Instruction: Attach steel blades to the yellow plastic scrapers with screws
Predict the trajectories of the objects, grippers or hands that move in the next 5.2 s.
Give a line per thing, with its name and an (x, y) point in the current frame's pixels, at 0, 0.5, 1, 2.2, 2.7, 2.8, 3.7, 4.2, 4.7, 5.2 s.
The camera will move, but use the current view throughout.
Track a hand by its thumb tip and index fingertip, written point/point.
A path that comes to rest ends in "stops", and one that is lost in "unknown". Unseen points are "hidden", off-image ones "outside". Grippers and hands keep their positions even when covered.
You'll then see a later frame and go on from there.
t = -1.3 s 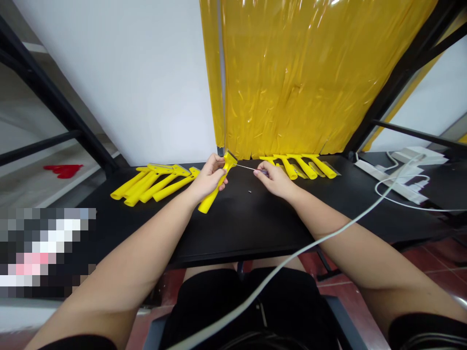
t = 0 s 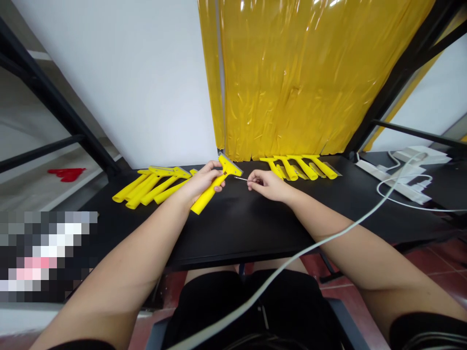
yellow scraper with fitted blade: (214, 189) (226, 197) (226, 198) (219, 191) (219, 189) (219, 189) (217, 188) (217, 188) (216, 187) (218, 178)
small screwdriver: (250, 181) (256, 174) (255, 174) (249, 176) (252, 174) stops
left hand: (225, 174)/(221, 166) (242, 183)/(239, 179) (244, 184)/(240, 178) (232, 178)/(228, 170) (230, 178)/(228, 170) (230, 178)/(229, 171) (227, 175)/(226, 169) (228, 175)/(226, 167) (226, 174)/(226, 165) (228, 176)/(229, 162)
right hand: (248, 185)/(249, 186) (247, 177)/(246, 175) (245, 179)/(251, 175) (251, 183)/(250, 181) (251, 177)/(255, 176) (254, 170)/(256, 177) (253, 170)/(256, 174) (252, 169)/(255, 179) (248, 173)/(251, 178) (251, 167)/(257, 179)

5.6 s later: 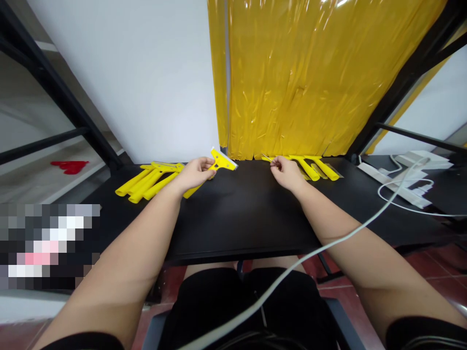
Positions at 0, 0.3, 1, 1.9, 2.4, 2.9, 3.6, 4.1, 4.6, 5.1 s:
yellow scraper with fitted blade: (207, 175) (201, 185) (192, 179) (180, 185) stops
small screwdriver: (273, 164) (276, 170) (262, 177) (276, 174) (259, 184) (259, 187) (270, 177) (266, 177) stops
yellow scraper handle: (271, 161) (275, 165) (261, 176) (217, 186) (215, 187) (213, 190) stops
yellow clamp plate: hidden hidden (281, 167) (279, 167) (256, 178) (246, 191) (246, 191) (247, 192) (246, 193) (256, 185)
steel blade: hidden hidden hidden hidden hidden (256, 192) (270, 190) stops
left hand: (217, 175)/(215, 166) (210, 187)/(211, 183) (197, 182)/(197, 177) (225, 189)/(229, 186) (224, 190)/(226, 188) (222, 191)/(223, 190) (222, 191)/(222, 184) (219, 191)/(220, 182) stops
right hand: (273, 169)/(270, 168) (273, 172)/(277, 169) (257, 183)/(264, 178) (281, 175)/(280, 173) (263, 184)/(262, 186) (255, 194)/(255, 191) (267, 181)/(265, 178) (253, 199)/(252, 197) (262, 197)/(255, 195) (263, 181)/(262, 178)

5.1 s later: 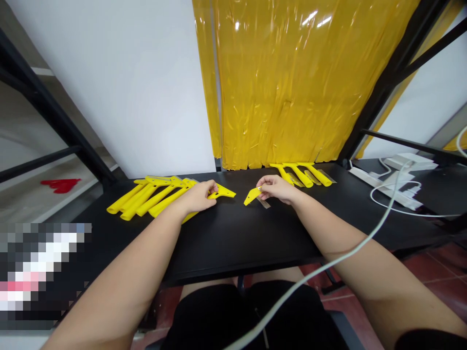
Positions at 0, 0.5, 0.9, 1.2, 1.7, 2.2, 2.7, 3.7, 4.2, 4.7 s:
yellow scraper handle: (204, 203) (204, 204) (205, 205) (205, 205) (206, 203) (211, 199) (212, 199) (213, 196) (216, 197) (219, 200)
yellow clamp plate: (252, 195) (245, 204) (237, 213) (235, 212) (238, 215) stops
steel blade: (264, 202) (264, 202) hidden hidden hidden (255, 197) (257, 199) (255, 190) (254, 190) (246, 190)
left hand: (213, 201)/(215, 194) (214, 204)/(217, 198) (214, 205)/(218, 199) (214, 205)/(219, 199) (215, 205)/(219, 198) (218, 203)/(224, 193) (219, 203)/(225, 191) (224, 196)/(225, 190) (228, 198)/(233, 194) (232, 202)/(239, 192)
right hand: (258, 190)/(257, 188) (251, 201)/(250, 195) (245, 209)/(243, 205) (244, 210)/(243, 204) (250, 202)/(251, 202) (261, 204)/(259, 198) (264, 205)/(259, 197) (251, 191)/(254, 188) (252, 190)/(253, 185) (249, 190)/(247, 192)

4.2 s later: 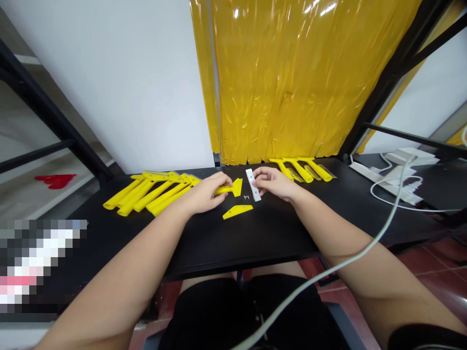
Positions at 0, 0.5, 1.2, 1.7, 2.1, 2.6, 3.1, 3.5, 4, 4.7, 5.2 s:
yellow clamp plate: (237, 210) (237, 210) (237, 210) (237, 210) (237, 210) (237, 210) (237, 210) (237, 211) (248, 197) (244, 192) (242, 195)
steel blade: (253, 185) (245, 185) (248, 183) (249, 182) (244, 189) (243, 191) (238, 185) (232, 185) (233, 186) (240, 196) (244, 201)
left hand: (227, 193)/(232, 189) (230, 197)/(238, 187) (227, 195)/(238, 187) (227, 196)/(238, 187) (228, 198)/(239, 182) (228, 198)/(241, 189) (224, 195)/(237, 187) (220, 194)/(232, 184) (220, 196)/(227, 182) (227, 201)/(236, 190) (227, 202)/(238, 196)
right hand: (251, 185)/(252, 180) (248, 186)/(246, 187) (244, 182)/(246, 178) (245, 181)/(249, 177) (247, 191)/(246, 192) (247, 194)/(242, 193) (245, 193)/(247, 193) (242, 214)/(238, 210) (247, 199)/(245, 195) (244, 189)/(246, 185) (238, 191)/(243, 187)

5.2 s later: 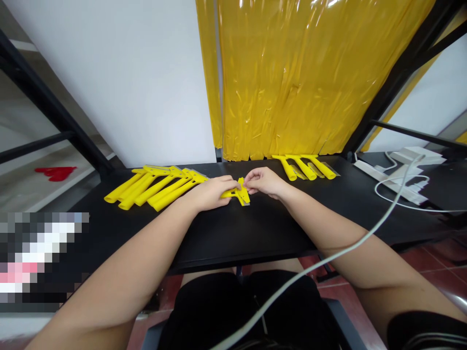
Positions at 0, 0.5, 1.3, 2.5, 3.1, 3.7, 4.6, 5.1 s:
yellow scraper handle: (221, 195) (222, 195) (222, 192) (219, 188) (221, 188) (222, 187) (219, 181) (211, 186)
yellow clamp plate: (244, 191) (244, 190) (243, 187) (236, 181) (239, 180) (241, 180) (236, 170) (227, 161)
steel blade: (246, 197) (247, 194) (248, 188) (241, 181) (244, 180) (246, 180) (240, 168) (229, 157)
left hand: (229, 198)/(240, 192) (230, 197)/(241, 192) (230, 194)/(240, 190) (225, 188)/(236, 184) (228, 188)/(238, 185) (231, 188)/(241, 184) (230, 183)/(232, 179) (223, 173)/(219, 163)
right hand: (240, 187)/(245, 183) (243, 185)/(247, 182) (245, 180)/(251, 176) (252, 191)/(250, 192) (242, 185)/(242, 186) (243, 185)/(248, 174) (252, 189)/(250, 189) (251, 197)/(248, 199)

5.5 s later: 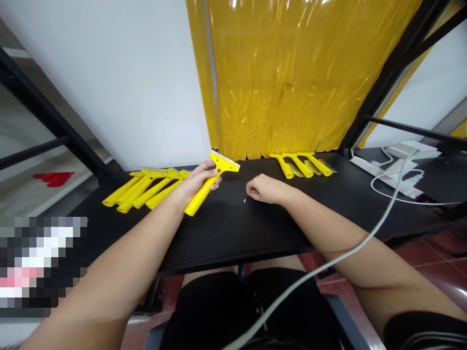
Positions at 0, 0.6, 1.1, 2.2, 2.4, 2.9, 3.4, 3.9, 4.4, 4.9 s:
small screwdriver: hidden hidden hidden (269, 183) (259, 174) (254, 177) (254, 173) (251, 170) stops
yellow scraper handle: (207, 188) (212, 192) (217, 196) (212, 191) stops
yellow clamp plate: (224, 163) (230, 170) (233, 170) (226, 167) (222, 167) (223, 167) (226, 168) (224, 166) stops
steel blade: (225, 158) (232, 164) (234, 165) (227, 162) (224, 162) (225, 162) (228, 163) (226, 161) stops
small silver screw: (246, 186) (245, 173) (241, 174) hidden hidden hidden hidden hidden hidden hidden
left hand: (219, 175)/(215, 165) (226, 180)/(221, 171) (233, 182)/(227, 171) (224, 177)/(216, 168) (222, 176)/(213, 167) (223, 176)/(215, 167) stops
right hand: (254, 194)/(252, 199) (243, 174)/(245, 175) (243, 178)/(242, 178) (275, 189)/(276, 187) (264, 179)/(265, 179) (257, 181)/(258, 180) (256, 172)/(257, 178) (251, 171)/(254, 173) stops

